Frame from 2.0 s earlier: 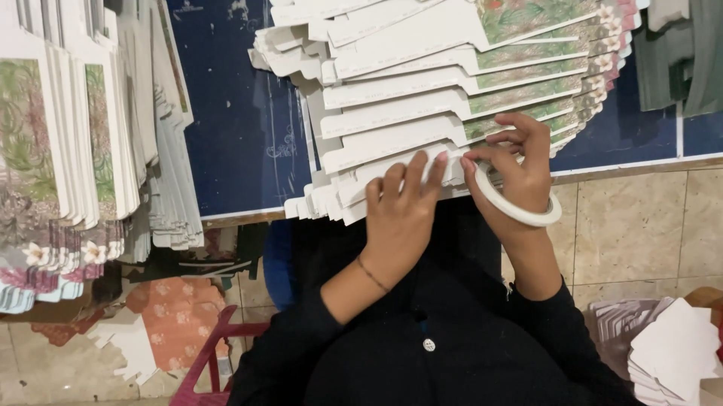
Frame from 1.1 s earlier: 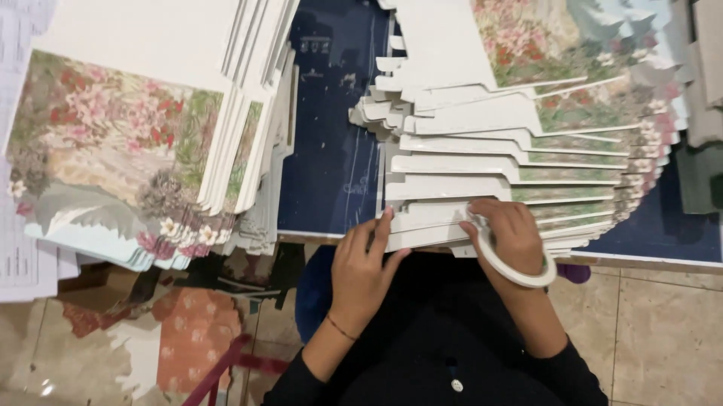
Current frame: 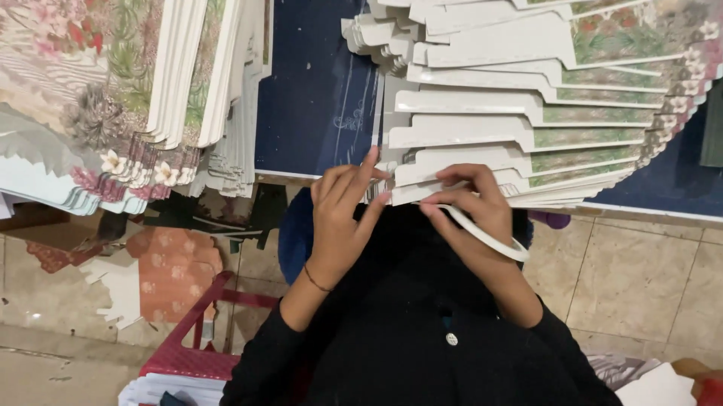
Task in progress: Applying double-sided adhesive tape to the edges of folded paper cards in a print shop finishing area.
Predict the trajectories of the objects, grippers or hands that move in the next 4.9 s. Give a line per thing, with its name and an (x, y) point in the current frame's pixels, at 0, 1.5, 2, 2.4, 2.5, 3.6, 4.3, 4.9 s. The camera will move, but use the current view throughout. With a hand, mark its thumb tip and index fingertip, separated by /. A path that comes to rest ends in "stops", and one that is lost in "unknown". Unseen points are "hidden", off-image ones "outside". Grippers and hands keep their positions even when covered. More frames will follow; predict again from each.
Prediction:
white double-sided tape roll: (486, 232) (614, 223) (578, 198) (567, 229) (565, 227) (589, 208) (615, 208) (561, 215)
fanned bunch of floral die-cut cards: (531, 81) (567, 82) (551, 84) (551, 84) (551, 84) (546, 89) (568, 62) (542, 78)
left hand: (390, 194)/(374, 149) (461, 142)/(516, 115) (471, 164)/(494, 152) (483, 170)/(508, 154) (470, 178)/(497, 161) (405, 200)/(406, 148) (499, 101)/(562, 91) (491, 152)/(512, 138)
right hand: (422, 202)/(426, 198) (558, 158)/(569, 165) (533, 148)/(534, 149) (522, 174)/(528, 171) (516, 173)/(523, 168) (529, 174)/(544, 173) (579, 141)/(578, 143) (515, 158)/(519, 163)

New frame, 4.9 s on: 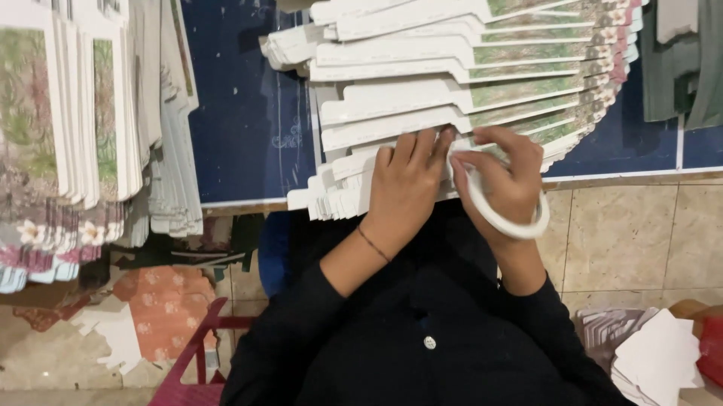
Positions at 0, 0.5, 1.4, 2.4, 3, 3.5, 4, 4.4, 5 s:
white double-sided tape roll: (507, 202) (431, 231) (531, 188) (551, 161) (628, 89) (522, 159) (518, 199) (436, 216) (487, 200)
fanned bunch of floral die-cut cards: (465, 68) (457, 76) (472, 70) (480, 38) outside (465, 52) (467, 63) (462, 67) (462, 70)
left hand: (432, 148)/(449, 132) (349, 208)/(338, 151) (417, 184)/(430, 141) (393, 127)/(331, 117) (369, 164)/(347, 113) (442, 184)/(423, 131) (458, 183)/(449, 137) (345, 190)/(319, 134) (358, 194)/(311, 129)
right hand: (454, 152)/(458, 156) (365, 212)/(368, 208) (470, 157)/(485, 154) (492, 119)/(507, 107) outside (462, 134)/(468, 124) (464, 153)/(468, 148) (371, 197)/(371, 193) (427, 170)/(436, 169)

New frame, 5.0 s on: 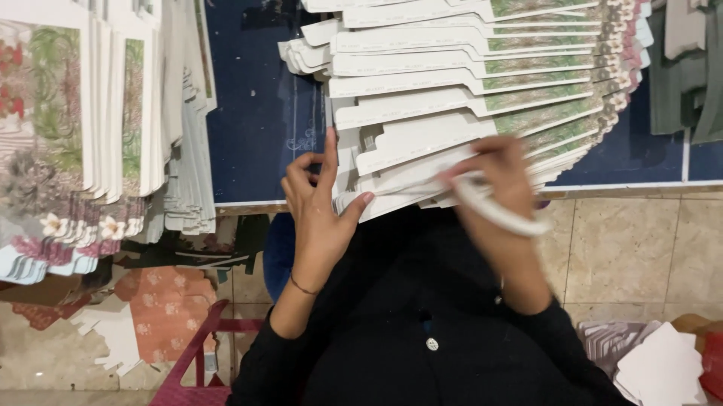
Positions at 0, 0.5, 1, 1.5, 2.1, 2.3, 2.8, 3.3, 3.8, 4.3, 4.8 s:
white double-sided tape roll: (500, 205) (540, 185) (537, 178) (525, 217) (440, 231) (435, 232) (542, 201) (574, 205) (534, 198) (481, 226) (438, 233)
fanned bunch of floral die-cut cards: (480, 79) (489, 69) (483, 45) (483, 43) (476, 77) (476, 76) (487, 78) (492, 75) (491, 76) (488, 79) (480, 80)
left hand: (371, 197)/(330, 132) (423, 173)/(435, 115) (437, 166)/(451, 144) (455, 163)/(475, 130) (357, 203)/(338, 153) (370, 216)/(342, 156) (372, 213)/(334, 143) (438, 150)/(471, 115) (449, 174)/(469, 155) (368, 181)/(382, 136) (368, 215)/(337, 158)
right hand: (441, 175)/(450, 174) (483, 153)/(500, 154) (487, 139)/(495, 140) (479, 168)/(486, 167) (375, 215)/(379, 210) (373, 212)/(379, 210) (483, 167)/(499, 165) (508, 143)/(524, 151) (487, 153)/(488, 153) (421, 197)/(427, 191) (377, 210)/(380, 206)

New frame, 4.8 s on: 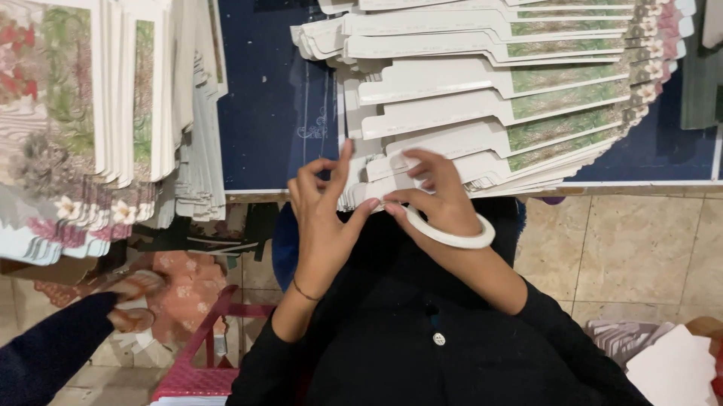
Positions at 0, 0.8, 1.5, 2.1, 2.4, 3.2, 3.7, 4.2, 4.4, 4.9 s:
white double-sided tape roll: (450, 224) (606, 203) (553, 189) (466, 223) (445, 227) (581, 201) (552, 186) (526, 215) (468, 227) (461, 229)
fanned bunch of floral die-cut cards: (500, 65) (519, 65) (510, 61) (506, 65) (501, 66) (512, 62) (503, 63) stops
left hand: (378, 204)/(348, 145) (442, 146)/(488, 113) (461, 163)/(481, 144) (376, 188)/(373, 127) (377, 203)/(352, 140) (449, 169)/(486, 127) (449, 165)/(474, 144) (429, 175)/(457, 145) (369, 192)/(371, 143) (374, 203)/(346, 155)
right hand: (388, 200)/(390, 196) (529, 140)/(550, 147) (504, 138)/(505, 139) (403, 200)/(407, 196) (385, 198)/(387, 200) (513, 147)/(532, 152) (500, 138)/(503, 140) (473, 172)/(475, 166) (404, 207)/(406, 198) (395, 204)/(406, 178)

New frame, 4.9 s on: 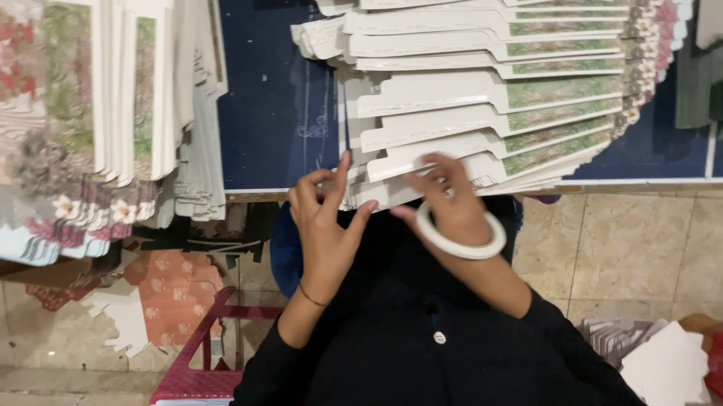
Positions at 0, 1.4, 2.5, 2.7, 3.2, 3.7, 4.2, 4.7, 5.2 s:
white double-sided tape roll: (461, 228) (552, 186) (523, 221) (534, 213) (537, 231) (490, 231) (449, 231) (480, 234) (545, 204)
left hand: (374, 202)/(346, 154) (444, 163)/(463, 145) (465, 156)/(478, 135) (457, 163)/(472, 139) (452, 170)/(474, 145) (351, 175)/(359, 126) (362, 203)/(351, 154) (371, 202)/(346, 150) (426, 190)/(438, 135)
right hand: (396, 203)/(407, 177) (493, 140)/(500, 139) (485, 161)/(486, 160) (496, 154)/(499, 152) (500, 167)/(506, 166) (430, 195)/(435, 189) (381, 204)/(384, 202) (415, 200)/(424, 185) (482, 163)/(501, 162)

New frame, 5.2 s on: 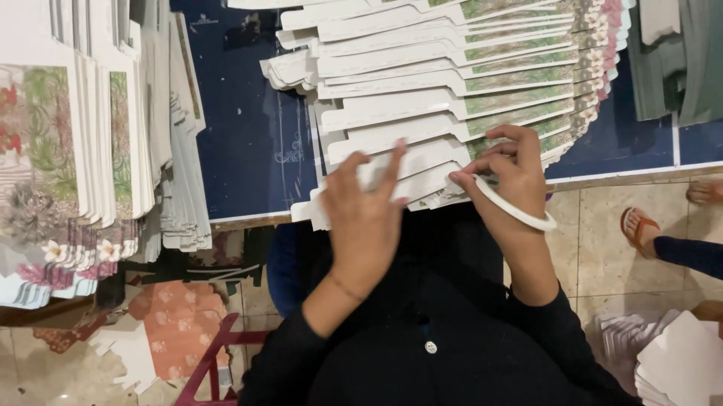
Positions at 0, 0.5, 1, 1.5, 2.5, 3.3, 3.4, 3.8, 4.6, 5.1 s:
white double-sided tape roll: (514, 203) (518, 190) (499, 211) (524, 215) (433, 232) (452, 241) (444, 243) (445, 252) (442, 250) (474, 244)
fanned bunch of floral die-cut cards: (463, 79) (457, 67) (456, 73) (456, 73) (449, 83) (455, 80) (455, 82) (457, 84) (455, 84) (466, 89)
left hand: (401, 199)/(403, 147) (395, 140)/(421, 106) (429, 168)/(443, 146) (424, 177)/(437, 154) (336, 214)/(314, 166) (340, 214)/(316, 168) (340, 213)/(317, 168) (357, 217)/(325, 168) (362, 219)/(329, 175) (362, 216)/(342, 170)
right hand: (451, 169)/(468, 167) (459, 145)/(469, 143) (448, 162)/(452, 163) (466, 168)/(471, 162) (364, 215)/(373, 215) (381, 213)/(385, 211) (376, 211)/(383, 210) (379, 211)/(376, 205) (374, 218)/(381, 220) (408, 198)/(418, 186)

